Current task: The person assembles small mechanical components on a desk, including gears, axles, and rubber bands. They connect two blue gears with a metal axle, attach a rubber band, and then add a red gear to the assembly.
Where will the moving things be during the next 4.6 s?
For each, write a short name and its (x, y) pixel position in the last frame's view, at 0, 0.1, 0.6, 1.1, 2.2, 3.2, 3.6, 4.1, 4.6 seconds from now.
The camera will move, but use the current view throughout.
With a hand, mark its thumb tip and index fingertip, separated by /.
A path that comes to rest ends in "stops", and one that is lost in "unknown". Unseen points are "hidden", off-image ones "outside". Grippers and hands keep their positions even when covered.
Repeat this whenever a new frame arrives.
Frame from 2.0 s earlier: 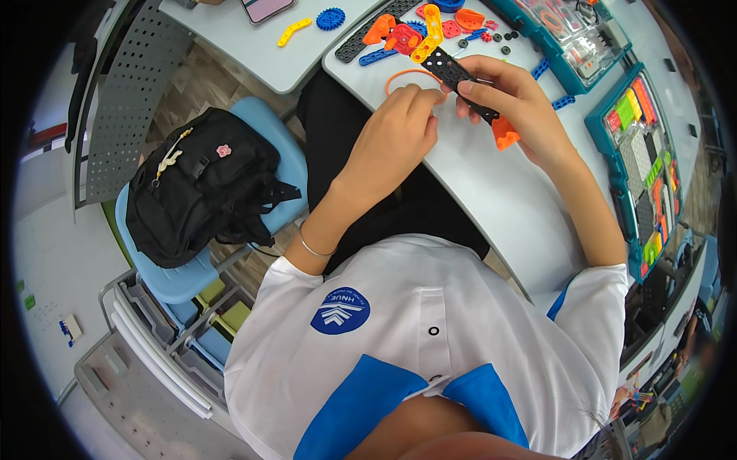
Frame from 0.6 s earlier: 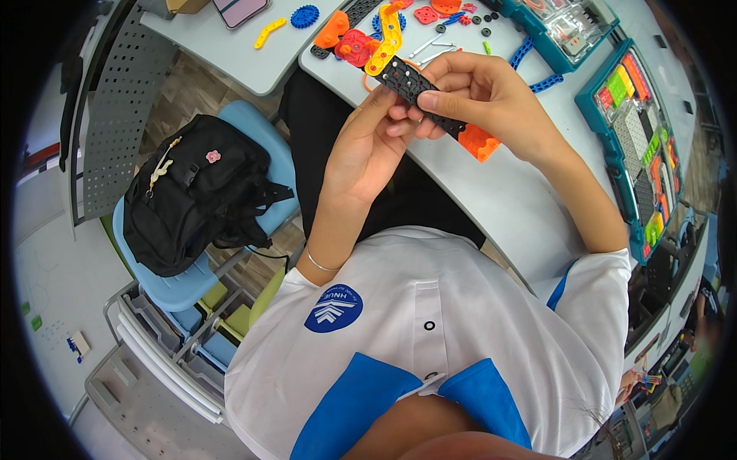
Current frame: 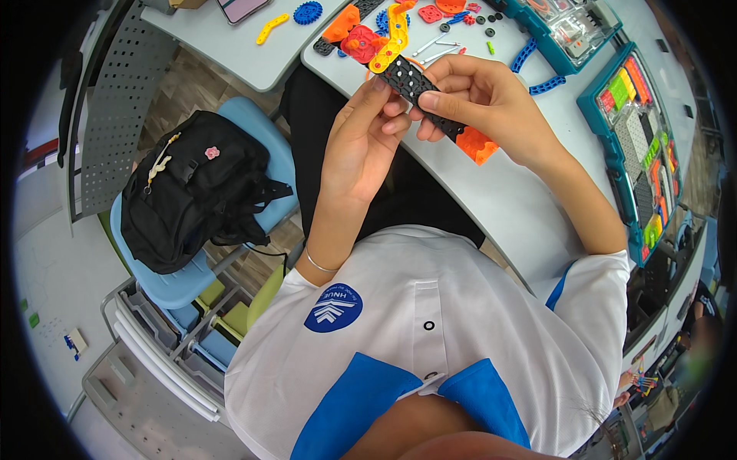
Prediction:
black beam assembly with orange, red and yellow parts: (405, 78) (404, 79) (396, 80) (380, 83) (413, 82) (466, 96) (593, 149) (574, 143) (550, 123)
left hand: (369, 79)/(394, 88) (372, 81)/(392, 94) (373, 82)/(396, 89) (381, 85)/(412, 82) (244, 4)/outside (282, 53)/(284, 34) (327, 65)/(330, 52) (424, 60)/(414, 51) (414, 51)/(403, 46)
right hand: (428, 99)/(414, 93) (426, 99)/(415, 94) (423, 97)/(416, 96) (426, 96)/(422, 89) (435, 100)/(437, 91) (488, 123)/(493, 108) (588, 172)/(595, 166) (574, 160)/(580, 153) (556, 95)/(564, 81)

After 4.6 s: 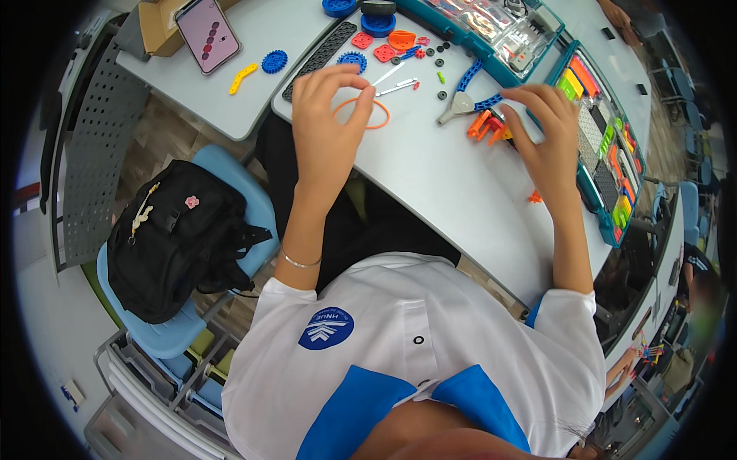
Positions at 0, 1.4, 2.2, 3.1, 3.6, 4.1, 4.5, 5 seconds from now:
metal axle: (385, 76) (398, 123) (348, 119) (334, 106) (333, 109) (353, 104) (356, 105) (390, 112)
dark gray spacer ring: (442, 94) (390, 131) (342, 133) (323, 128) (321, 131) (343, 124) (345, 127) (378, 133)
small red gear: (423, 41) (423, 41) hidden hidden hidden hidden (417, 44) (407, 85)
black wheel with gray hub: (378, 8) (378, 8) (388, 2) (401, 25) (379, 19) stops
left hand: (372, 91)/(362, 87) (387, 141)/(380, 126) (324, 147)/(342, 118) (305, 141)/(320, 109) (303, 142)/(316, 113) (326, 140)/(341, 108) (329, 142)/(343, 110) (368, 144)/(379, 116)
right hand: (504, 110)/(510, 96) (396, 144)/(386, 128) (387, 7)/outside (407, 37)/(403, 16) (395, 32)/(384, 19) (427, 55)/(428, 44) (422, 53)/(421, 46) (418, 91)/(402, 86)

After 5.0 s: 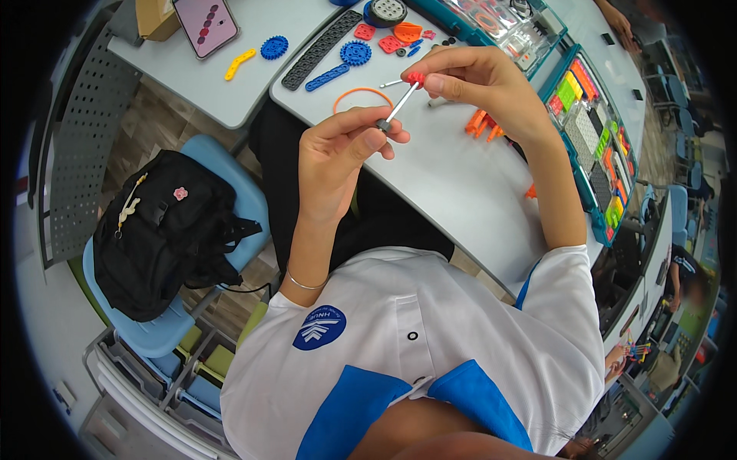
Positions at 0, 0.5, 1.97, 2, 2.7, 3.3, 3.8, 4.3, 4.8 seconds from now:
metal axle: (400, 105) (403, 108) (402, 112) (402, 110) (396, 125) (387, 125) (378, 108) (374, 107) (393, 111)
dark gray spacer ring: (383, 125) (386, 129) (398, 136) (398, 135) (379, 145) (386, 157) (360, 127) (351, 127) (362, 133)
small red gear: (416, 78) (424, 81) (409, 88) (409, 87) (416, 103) (386, 146) (367, 122) (360, 122) (380, 130)
dark gray spacer ring: hidden hidden hidden hidden hidden (436, 51) (427, 62) (418, 72) (409, 83)
left hand: (375, 136)/(386, 108) (381, 138)/(388, 112) (397, 144)/(394, 122) (397, 143)/(394, 122) (375, 152)/(367, 97) (395, 172)/(377, 118) (344, 137)/(366, 103) (328, 131)/(357, 105) (365, 138)/(375, 112)
right hand: (427, 85)/(410, 78) (434, 94)/(421, 78) (417, 96)/(403, 84) (417, 95)/(403, 84) (430, 103)/(406, 99) (397, 139)/(385, 147) (435, 59)/(424, 51) (443, 55)/(437, 47) (417, 86)/(410, 79)

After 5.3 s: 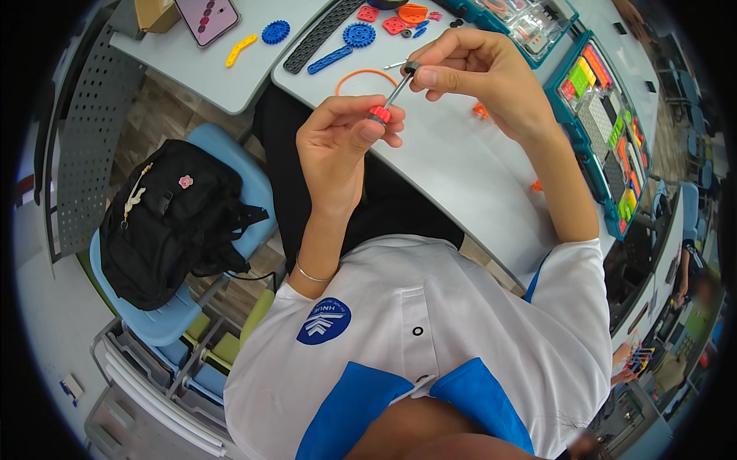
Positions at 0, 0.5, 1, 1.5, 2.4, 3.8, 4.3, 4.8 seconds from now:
metal axle: (393, 95) (408, 109) (396, 99) (392, 103) (394, 106) (390, 93) (389, 95) (360, 89)
dark gray spacer ring: (375, 120) (390, 134) (381, 125) (381, 126) (380, 129) hidden hidden hidden
small red gear: (380, 114) (394, 125) (384, 118) (385, 119) (385, 122) (385, 114) (385, 112) (366, 104)
dark gray spacer ring: (411, 69) (400, 115) (387, 110) (387, 111) (389, 112) (382, 104) (382, 104) (358, 98)
dark gray spacer ring: hidden hidden hidden hidden hidden (392, 70) (390, 77) (359, 87)
left hand: (373, 123)/(378, 98) (393, 147)/(386, 87) (387, 134)/(391, 93) (387, 126)/(385, 97) (380, 140)/(392, 92) (389, 120)/(389, 82) (390, 118)/(383, 78) (373, 104)/(371, 72)
right hand: (422, 80)/(419, 70) (412, 124)/(401, 79) (432, 56)/(429, 44) (430, 59)/(424, 48) (418, 58)/(412, 54) (404, 80)/(396, 61) (409, 82)/(396, 66) (396, 72)/(378, 71)

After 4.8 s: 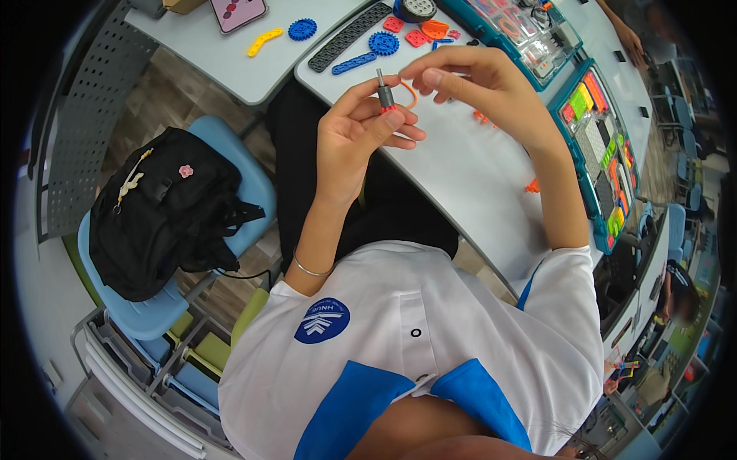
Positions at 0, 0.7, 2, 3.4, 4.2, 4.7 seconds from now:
metal axle: (385, 94) (411, 104) (407, 132) hidden (405, 108) (366, 102)
dark gray spacer ring: hidden hidden (407, 144) hidden (405, 126) hidden
small red gear: (389, 109) (410, 117) (406, 137) hidden (406, 117) (371, 117)
dark gray spacer ring: (387, 101) (410, 109) (407, 130) hidden (405, 108) (368, 108)
dark gray spacer ring: (385, 92) (411, 100) (408, 122) hidden (405, 99) (366, 100)
left hand: (398, 110)/(396, 79) (410, 118)/(416, 98) (233, 18)/(228, 2) (221, 28)/(232, 4) (405, 147)/(386, 74) (378, 124)/(353, 73)
right hand: (427, 82)/(407, 79) (417, 130)/(409, 89) (412, 150)/(404, 114) unknown

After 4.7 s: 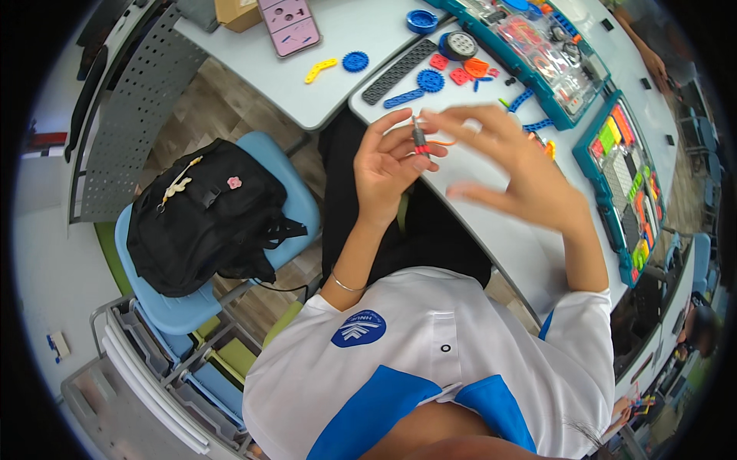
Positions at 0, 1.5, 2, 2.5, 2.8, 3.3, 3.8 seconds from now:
metal axle: (418, 136) (469, 141) (467, 138) (460, 134) (464, 141) (471, 149) (504, 226)
dark gray spacer ring: hidden hidden hidden (455, 148) (465, 155) (468, 159) (503, 227)
small red gear: (421, 149) (469, 152) (466, 150) (458, 141) (464, 147) (471, 152) (506, 220)
dark gray spacer ring: (419, 141) (469, 144) (466, 141) (460, 133) (464, 139) (473, 145) hidden
dark gray spacer ring: (418, 133) (470, 137) (468, 134) (462, 126) (464, 132) hidden hidden
black wheel with gray hub: (459, 45) (469, 117) (470, 115) (464, 110) (465, 119) (476, 133) (509, 201)
left hand: (428, 157)/(406, 107) (469, 153)/(464, 122) (465, 150)/(461, 120) (442, 140)/(451, 118) (452, 149)/(454, 133) (451, 153)/(447, 141) (490, 251)/(500, 176)
right hand: (457, 172)/(437, 114) (488, 119)/(464, 101) (489, 123)/(463, 103) (482, 128)/(457, 101) (468, 165)/(455, 111) (469, 172)/(470, 116) (492, 241)/(509, 173)

